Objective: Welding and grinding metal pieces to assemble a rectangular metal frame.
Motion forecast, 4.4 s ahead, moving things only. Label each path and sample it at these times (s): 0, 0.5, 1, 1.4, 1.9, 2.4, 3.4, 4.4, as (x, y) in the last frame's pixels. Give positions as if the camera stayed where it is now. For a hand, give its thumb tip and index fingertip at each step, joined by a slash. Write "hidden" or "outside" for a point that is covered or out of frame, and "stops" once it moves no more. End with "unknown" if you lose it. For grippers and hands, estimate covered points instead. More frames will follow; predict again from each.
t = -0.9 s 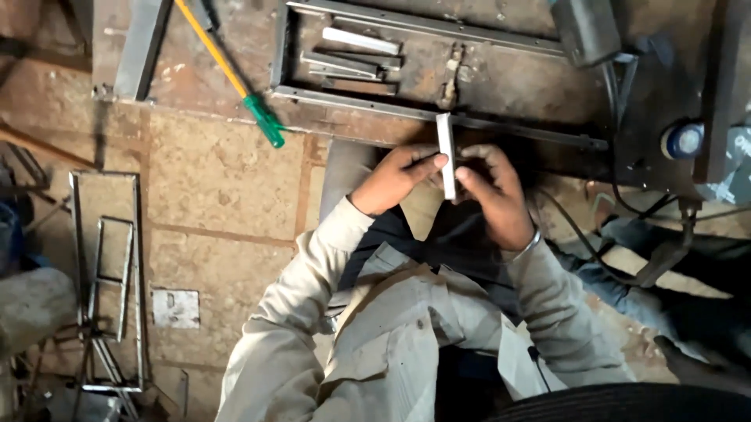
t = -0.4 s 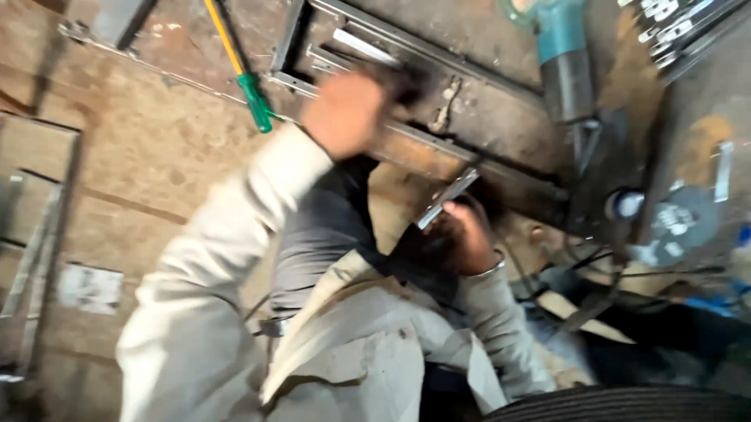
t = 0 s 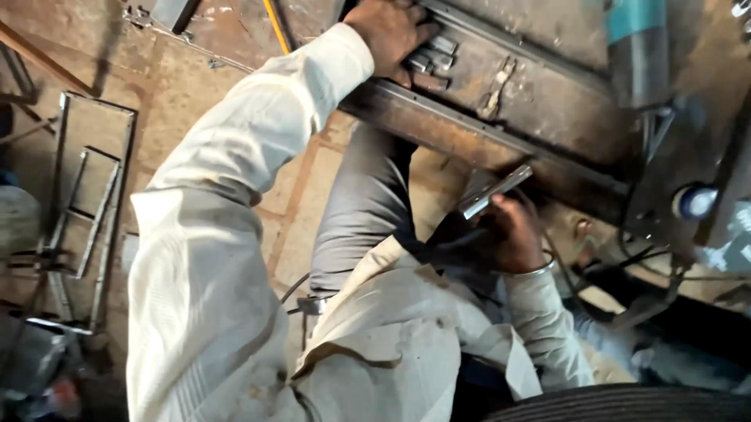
short square metal tube with a hole: (496, 192) (495, 199) (499, 194) (503, 166) (508, 148) (518, 105) (500, 105) (505, 107)
bunch of short metal bars: (425, 56) (426, 19) outside outside outside outside hidden hidden
left hand: (407, 83)/(432, 25) (395, 57)/outside unknown
right hand: (500, 197)/(487, 193) (489, 223)/(487, 208) (495, 207)/(486, 206) (497, 173)/(495, 170) (512, 165)/(508, 154) (523, 109)/(524, 100) (506, 100)/(508, 99) (513, 102)/(515, 99)

